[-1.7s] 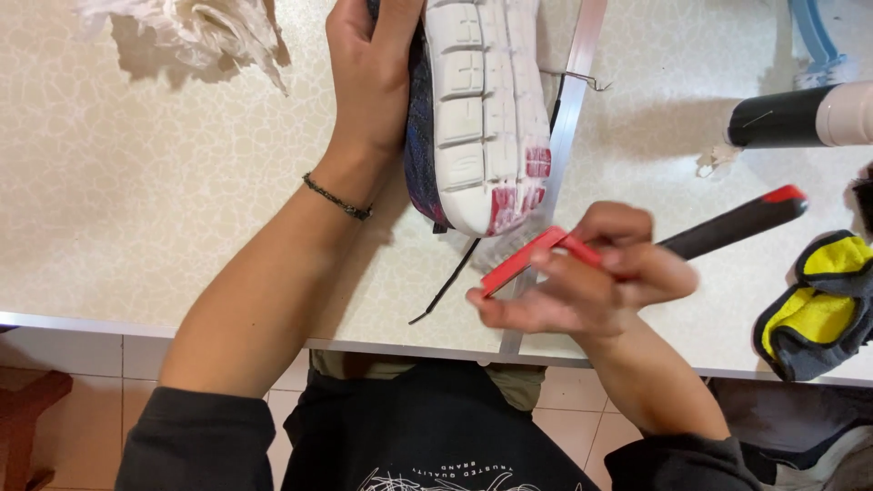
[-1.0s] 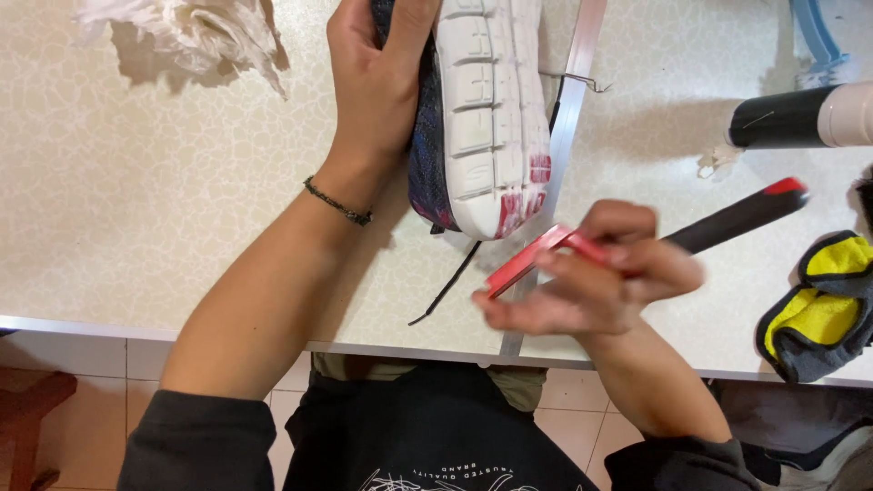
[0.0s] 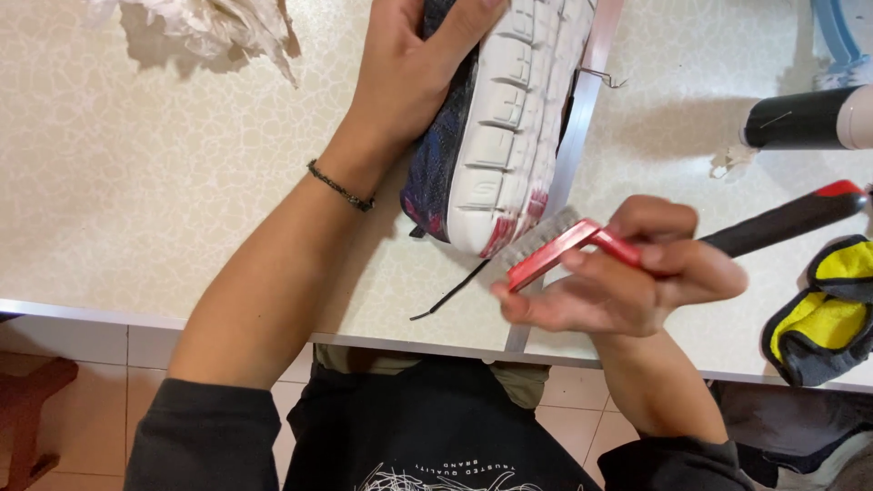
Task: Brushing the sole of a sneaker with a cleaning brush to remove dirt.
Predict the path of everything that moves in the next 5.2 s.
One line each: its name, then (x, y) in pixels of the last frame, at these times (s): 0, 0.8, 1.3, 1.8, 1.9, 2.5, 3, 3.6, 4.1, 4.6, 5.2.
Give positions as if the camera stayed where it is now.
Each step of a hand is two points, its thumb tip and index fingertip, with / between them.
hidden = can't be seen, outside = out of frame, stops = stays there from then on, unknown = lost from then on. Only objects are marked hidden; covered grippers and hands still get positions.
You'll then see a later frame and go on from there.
dark patterned sneaker with white sole: (502, 104) (502, 107) (499, 99) (496, 91) (497, 95) (494, 95) (494, 110) (500, 119) (502, 127) (500, 132) (500, 136)
red and black cleaning brush: (682, 254) (638, 282) (648, 294) (665, 305) (600, 318) (614, 275) (669, 239) (567, 280) (538, 299) (549, 285) (614, 213)
left hand: outside outside/(502, 0) outside outside outside outside outside (541, 57)/(511, 57) (548, 75)/(517, 75) (545, 86)/(540, 76) (556, 104)/(553, 90)
right hand: (500, 283)/(572, 270) (475, 289)/(521, 299) (475, 290)/(517, 299) (511, 274)/(528, 287) (477, 290)/(496, 299) (480, 290)/(531, 285) (499, 278)/(560, 269) (448, 329)/(491, 311) (442, 353)/(463, 321) (438, 338)/(477, 302) (476, 281)/(527, 243)

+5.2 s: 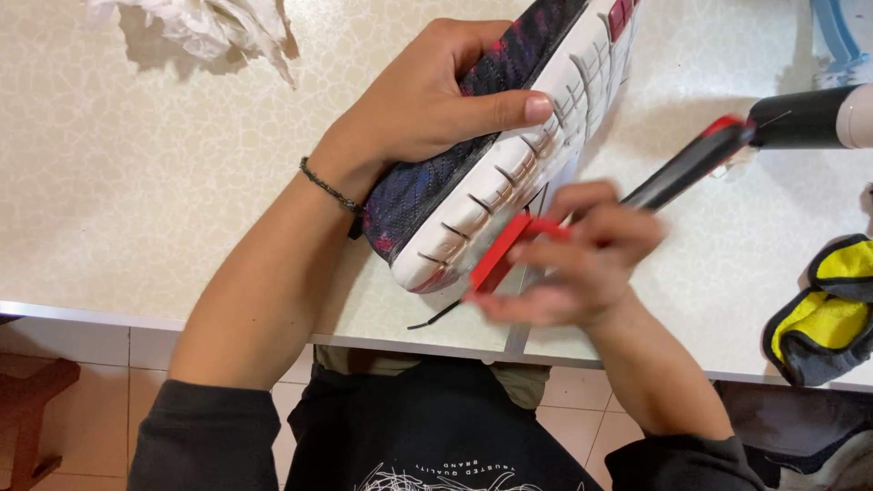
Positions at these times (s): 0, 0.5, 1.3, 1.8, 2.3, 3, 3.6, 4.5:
dark patterned sneaker with white sole: (499, 140) (501, 134) (503, 138) (503, 143) (503, 139) (508, 136) (514, 114) (495, 101)
red and black cleaning brush: (614, 217) (581, 249) (615, 207) (644, 193) (610, 217) (678, 166) (638, 249) (577, 345)
left hand: (555, 109)/(552, 95) (548, 102)/(551, 87) (545, 93)/(532, 85) (547, 110)/(550, 90) (545, 106)/(544, 90) (551, 101)/(545, 90) (543, 49)/(513, 57) (523, 19)/(501, 35)
right hand: (476, 285)/(528, 247) (452, 314)/(504, 290) (471, 285)/(530, 241) (493, 260)/(558, 225) (477, 272)/(533, 245) (512, 235)/(588, 199) (483, 277)/(543, 273) (465, 300)/(473, 324)

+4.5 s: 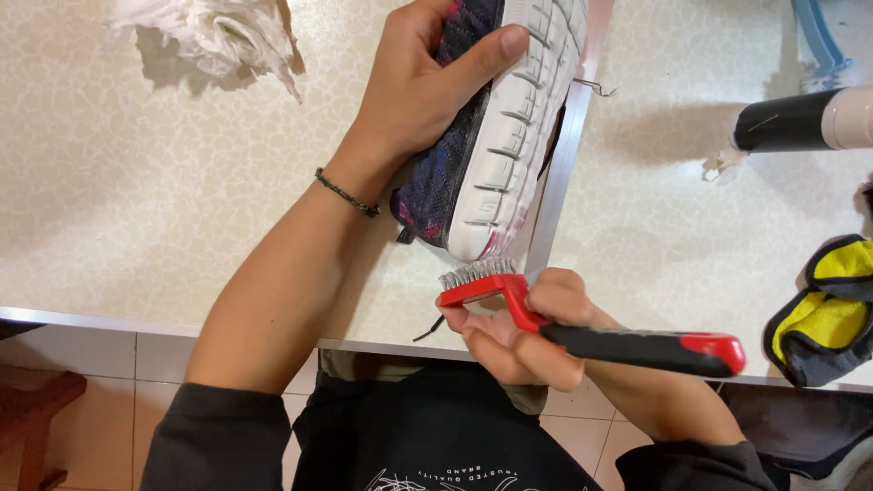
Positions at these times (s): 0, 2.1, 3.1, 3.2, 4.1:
red and black cleaning brush: (580, 341) (586, 339) (576, 330) (650, 317) (601, 295)
left hand: (524, 29)/(503, 44) (520, 30)/(484, 46) (517, 26)/(486, 46) (510, 18)/(483, 35) (497, 11)/(493, 22)
right hand: (470, 298)/(478, 322) (480, 298)/(502, 318) (480, 293)/(517, 321) (491, 288)/(516, 310) (471, 303)/(524, 310)

